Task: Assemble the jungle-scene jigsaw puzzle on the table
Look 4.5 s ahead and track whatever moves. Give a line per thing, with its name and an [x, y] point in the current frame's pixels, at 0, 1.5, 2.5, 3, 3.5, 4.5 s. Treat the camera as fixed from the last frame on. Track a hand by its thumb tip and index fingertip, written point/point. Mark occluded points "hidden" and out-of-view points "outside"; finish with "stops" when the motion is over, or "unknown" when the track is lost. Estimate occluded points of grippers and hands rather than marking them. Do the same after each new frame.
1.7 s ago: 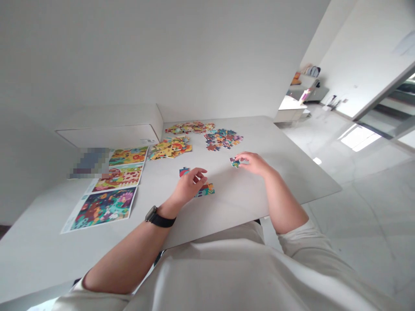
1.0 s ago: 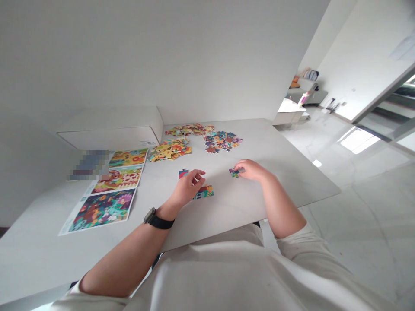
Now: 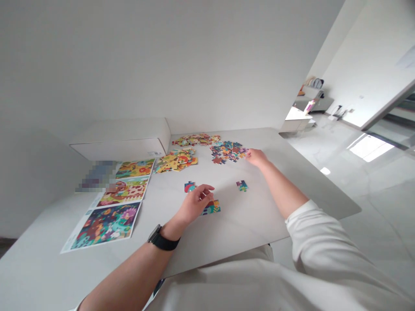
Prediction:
green and yellow puzzle piece: [244, 154] [209, 185] [239, 162] [243, 170] [250, 194] [246, 192]
left hand: [214, 194]/[214, 191] [209, 186]/[204, 189] [206, 182]/[206, 183] [208, 184]/[208, 185] [218, 194]/[217, 192] [242, 202]/[245, 195]
right hand: [245, 158]/[246, 156] [215, 181]/[213, 182] [239, 159]/[240, 157] [242, 165]/[244, 162] [247, 190]/[250, 187] [248, 190]/[246, 189]

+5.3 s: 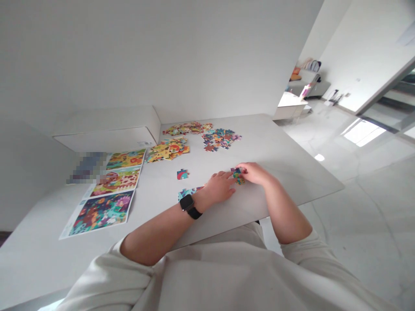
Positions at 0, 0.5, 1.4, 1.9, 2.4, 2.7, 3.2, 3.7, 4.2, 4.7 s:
teal puzzle piece with yellow streak: hidden hidden hidden hidden [226, 131] [227, 130] [215, 155] [207, 171] [204, 170] [203, 172]
left hand: [233, 189]/[238, 181] [193, 166]/[196, 163] [184, 175]/[188, 173] [184, 175]/[188, 173] [182, 172]/[186, 171] [184, 173]/[188, 171] [194, 170]/[196, 168] [203, 172]/[201, 175] [200, 171]/[198, 180] [199, 171]/[196, 179]
right hand: [240, 176]/[234, 171] [240, 165]/[236, 163] [233, 134]/[232, 132] [224, 135]/[226, 136] [226, 134]/[226, 133] [227, 131]/[227, 128] [218, 157]/[221, 149] [207, 173]/[209, 166] [205, 171]/[208, 166] [206, 177]/[200, 168]

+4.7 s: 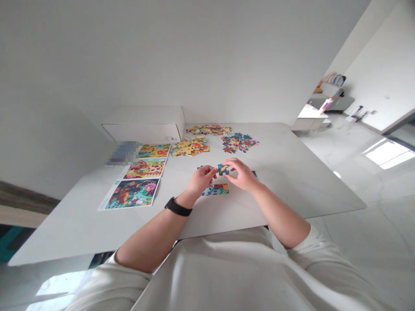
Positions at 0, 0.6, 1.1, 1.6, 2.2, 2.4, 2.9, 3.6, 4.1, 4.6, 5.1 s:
teal puzzle piece with yellow streak: [224, 169] [243, 150] [235, 159] stops
left hand: [220, 169]/[215, 176] [211, 157]/[211, 155] [222, 155]/[224, 154] [221, 165]/[224, 164] [218, 165]/[223, 165] [218, 165]/[223, 165] [219, 166]/[223, 165] [217, 160]/[220, 159] [216, 158]/[218, 158] [212, 137]/[215, 135] [215, 137]/[217, 135]
right hand: [225, 175]/[221, 166] [243, 155]/[241, 150] [234, 164]/[233, 162] [236, 164]/[233, 163] [244, 146]/[241, 143] [240, 144]/[238, 142] [239, 145]/[237, 140] [236, 146]/[239, 147] [238, 144]/[236, 142] [242, 136]/[241, 133] [242, 134]/[239, 131]

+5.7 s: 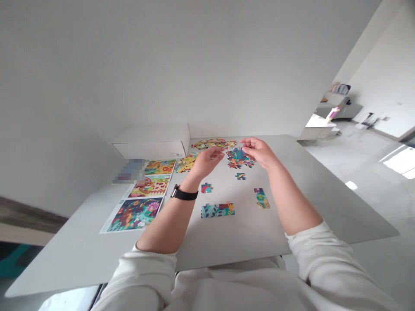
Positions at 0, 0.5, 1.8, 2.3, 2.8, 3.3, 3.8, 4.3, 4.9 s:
blue-teal puzzle piece: [238, 154] [227, 165] [226, 167] [228, 173] [230, 170] [227, 171] [225, 173] [227, 170] [224, 174]
left hand: [225, 155]/[225, 152] [222, 165]/[220, 166] [222, 164]/[220, 166] [222, 168]/[223, 171] [226, 170]/[224, 174] [221, 167]/[221, 171] [222, 165]/[223, 169] [223, 168]/[220, 168] [222, 166]/[222, 166]
right hand: [240, 150]/[239, 144] [227, 157]/[226, 153] [226, 166]/[226, 164] [229, 173]/[230, 171] [230, 171]/[233, 169] [231, 176]/[232, 174] [228, 176]/[229, 174] [227, 174]/[229, 171] [226, 177]/[228, 174]

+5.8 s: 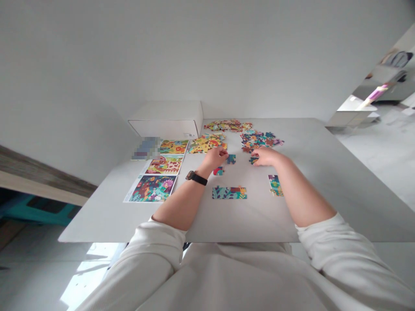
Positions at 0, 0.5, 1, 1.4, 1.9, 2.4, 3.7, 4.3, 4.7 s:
orange and navy puzzle piece: hidden hidden hidden hidden hidden hidden [252, 135] [237, 142] [238, 148]
left hand: [228, 157]/[227, 157] [229, 165]/[232, 159] [233, 165]/[236, 160] [235, 164]/[237, 161] [234, 146]/[233, 147] [236, 130]/[225, 137] [234, 130]/[231, 135] [230, 139]/[231, 137] [232, 145]/[233, 147]
right hand: [254, 166]/[250, 158] [256, 166]/[250, 158] [254, 165]/[248, 158] [256, 163]/[251, 157] [267, 150]/[262, 147] [268, 138]/[265, 138] [255, 135]/[255, 135] [241, 142]/[242, 141] [241, 146]/[240, 146]

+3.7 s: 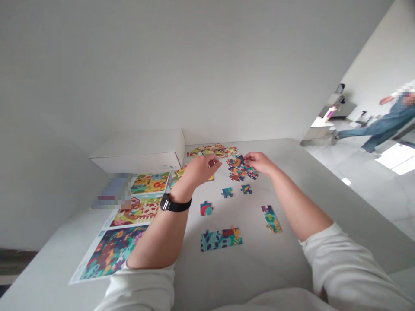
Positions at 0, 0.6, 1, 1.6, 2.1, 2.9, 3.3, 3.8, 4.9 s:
orange and navy puzzle piece: [239, 162] [225, 177] [227, 182] [224, 186] [217, 191] [218, 192] [221, 192] [222, 191] [222, 199]
left hand: [220, 163]/[218, 168] [218, 176]/[218, 172] [221, 181]/[222, 182] [220, 183]/[221, 184] [213, 187]/[213, 189] [218, 194]/[219, 189] [219, 195]/[222, 193] [218, 195]/[225, 194] [215, 170]/[205, 187]
right hand: [242, 163]/[242, 162] [229, 176]/[231, 174] [230, 179]/[229, 178] [228, 182]/[226, 182] [230, 192]/[226, 186] [229, 194]/[226, 189] [230, 194]/[227, 189] [231, 194]/[227, 190] [265, 158]/[262, 158]

